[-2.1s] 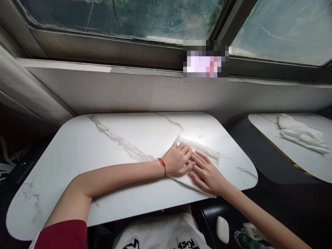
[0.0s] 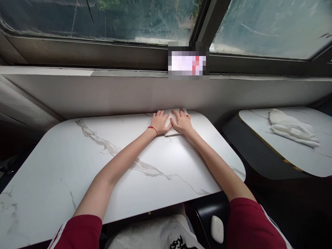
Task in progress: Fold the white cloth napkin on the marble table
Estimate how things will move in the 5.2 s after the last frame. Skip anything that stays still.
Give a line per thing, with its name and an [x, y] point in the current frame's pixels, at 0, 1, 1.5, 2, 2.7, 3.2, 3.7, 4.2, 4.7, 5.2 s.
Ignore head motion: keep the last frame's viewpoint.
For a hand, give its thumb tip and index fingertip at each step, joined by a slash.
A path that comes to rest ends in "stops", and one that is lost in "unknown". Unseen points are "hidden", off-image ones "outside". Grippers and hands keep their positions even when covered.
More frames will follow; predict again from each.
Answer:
folded white cloth napkin: [174, 123] [207, 168] [214, 168] [198, 141] [193, 125] [194, 125] [208, 150] [217, 162] [191, 136] [175, 123]
left hand: [170, 124]/[168, 118] [202, 167]/[196, 155] [206, 165]/[199, 156] [194, 138]/[191, 129] [189, 124]/[188, 117] [189, 124]/[188, 117] [203, 147]/[201, 136] [211, 159]/[208, 145] [187, 135]/[186, 130] [172, 120]/[170, 115]
right hand: [171, 118]/[172, 112] [201, 158]/[200, 142] [208, 157]/[204, 142] [196, 131]/[195, 122] [193, 118]/[193, 111] [193, 118]/[194, 111] [209, 141]/[209, 130] [216, 150]/[215, 138] [191, 128]/[191, 120] [175, 115]/[178, 110]

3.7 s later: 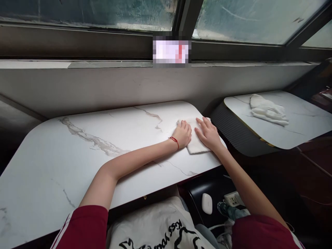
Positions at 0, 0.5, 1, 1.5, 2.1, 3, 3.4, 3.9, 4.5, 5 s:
folded white cloth napkin: [196, 137] [203, 146] [180, 125] [165, 114] [174, 133] [151, 131] [142, 121] [141, 120] [140, 120] [141, 125]
left hand: [191, 135]/[189, 124] [198, 144]/[195, 132] [176, 125]/[175, 120] [161, 111]/[159, 107] [171, 134]/[169, 127] [150, 132]/[147, 125] [139, 122]/[135, 116] [139, 121]/[136, 114] [139, 121]/[135, 113] [140, 127]/[135, 118]
right hand: [196, 128]/[196, 118] [203, 136]/[202, 125] [180, 118]/[179, 110] [164, 107]/[167, 102] [173, 127]/[174, 117] [151, 125]/[151, 114] [142, 116]/[144, 107] [141, 116]/[144, 105] [141, 116]/[141, 108] [142, 122]/[142, 112]

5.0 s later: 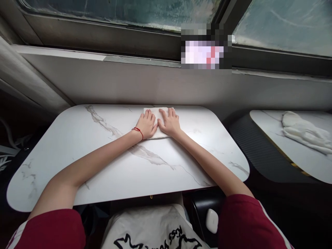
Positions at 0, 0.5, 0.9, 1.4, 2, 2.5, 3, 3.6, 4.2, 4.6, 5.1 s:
folded white cloth napkin: [158, 123] [159, 161] [155, 162] [130, 136] [118, 114] [117, 116] [115, 123] [86, 162] [70, 166] [86, 132] [94, 120]
left hand: [156, 125]/[153, 115] [156, 163]/[153, 147] [152, 165]/[148, 148] [140, 122]/[128, 118] [120, 107]/[116, 105] [119, 107]/[115, 105] [112, 116]/[111, 111] [82, 159]/[74, 146] [62, 165]/[54, 150] [81, 129]/[79, 125] [89, 114]/[89, 110]
right hand: [159, 120]/[160, 110] [160, 154]/[160, 138] [155, 156]/[155, 139] [128, 133]/[130, 116] [113, 112]/[117, 102] [113, 110]/[117, 104] [109, 120]/[112, 109] [72, 165]/[70, 147] [59, 174]/[50, 153] [80, 136]/[74, 122] [88, 123]/[85, 110]

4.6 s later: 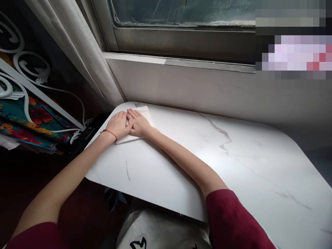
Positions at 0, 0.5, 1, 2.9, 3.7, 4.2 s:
folded white cloth napkin: [132, 124] [140, 115] [143, 120] [174, 134] [183, 125] [194, 156]
left hand: [130, 121]/[128, 117] [138, 109]/[138, 105] [144, 113]/[140, 108] [192, 148]/[202, 137] [200, 131]/[204, 123] [222, 178]/[221, 160]
right hand: [128, 127]/[126, 114] [135, 117]/[135, 105] [138, 121]/[137, 109] unknown

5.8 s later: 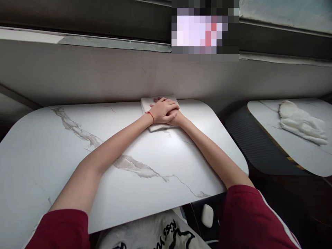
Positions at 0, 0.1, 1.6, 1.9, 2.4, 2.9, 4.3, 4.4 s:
folded white cloth napkin: [160, 113] [161, 113] [193, 160] [198, 167] [192, 143] [187, 117] [189, 115] [196, 121]
left hand: [175, 115]/[180, 112] [174, 111]/[178, 107] [207, 160]/[200, 144] [212, 170]/[205, 149] [202, 137]/[197, 126] [191, 110]/[194, 105] [193, 110]/[192, 104] [198, 117]/[197, 109]
right hand: [157, 116]/[152, 107] [159, 114]/[153, 107] [195, 162]/[186, 147] [199, 170]/[191, 153] [194, 141]/[185, 132] [185, 116]/[181, 113] [189, 114]/[182, 109] [194, 120]/[188, 113]

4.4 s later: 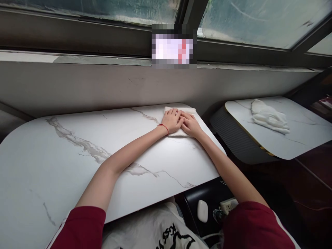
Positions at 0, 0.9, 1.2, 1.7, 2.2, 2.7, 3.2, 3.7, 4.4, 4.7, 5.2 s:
folded white cloth napkin: [181, 122] [203, 149] [189, 134] [174, 118] [171, 115] [170, 128] [172, 163] [157, 135] [142, 119] [142, 119] [144, 123]
left hand: [182, 118]/[181, 111] [207, 148]/[205, 136] [193, 130]/[191, 121] [177, 114]/[175, 109] [171, 110]/[171, 106] [171, 125]/[171, 116] [177, 164]/[175, 146] [158, 131]/[156, 121] [142, 114]/[141, 108] [142, 114]/[141, 107] [141, 121]/[143, 112]
right hand: [179, 122]/[174, 116] [201, 151]/[195, 137] [190, 133]/[183, 126] [175, 119]/[168, 114] [170, 115]/[164, 110] [168, 128]/[163, 120] [170, 168]/[166, 149] [156, 136]/[148, 128] [142, 119]/[135, 115] [141, 119]/[135, 114] [140, 123]/[137, 117]

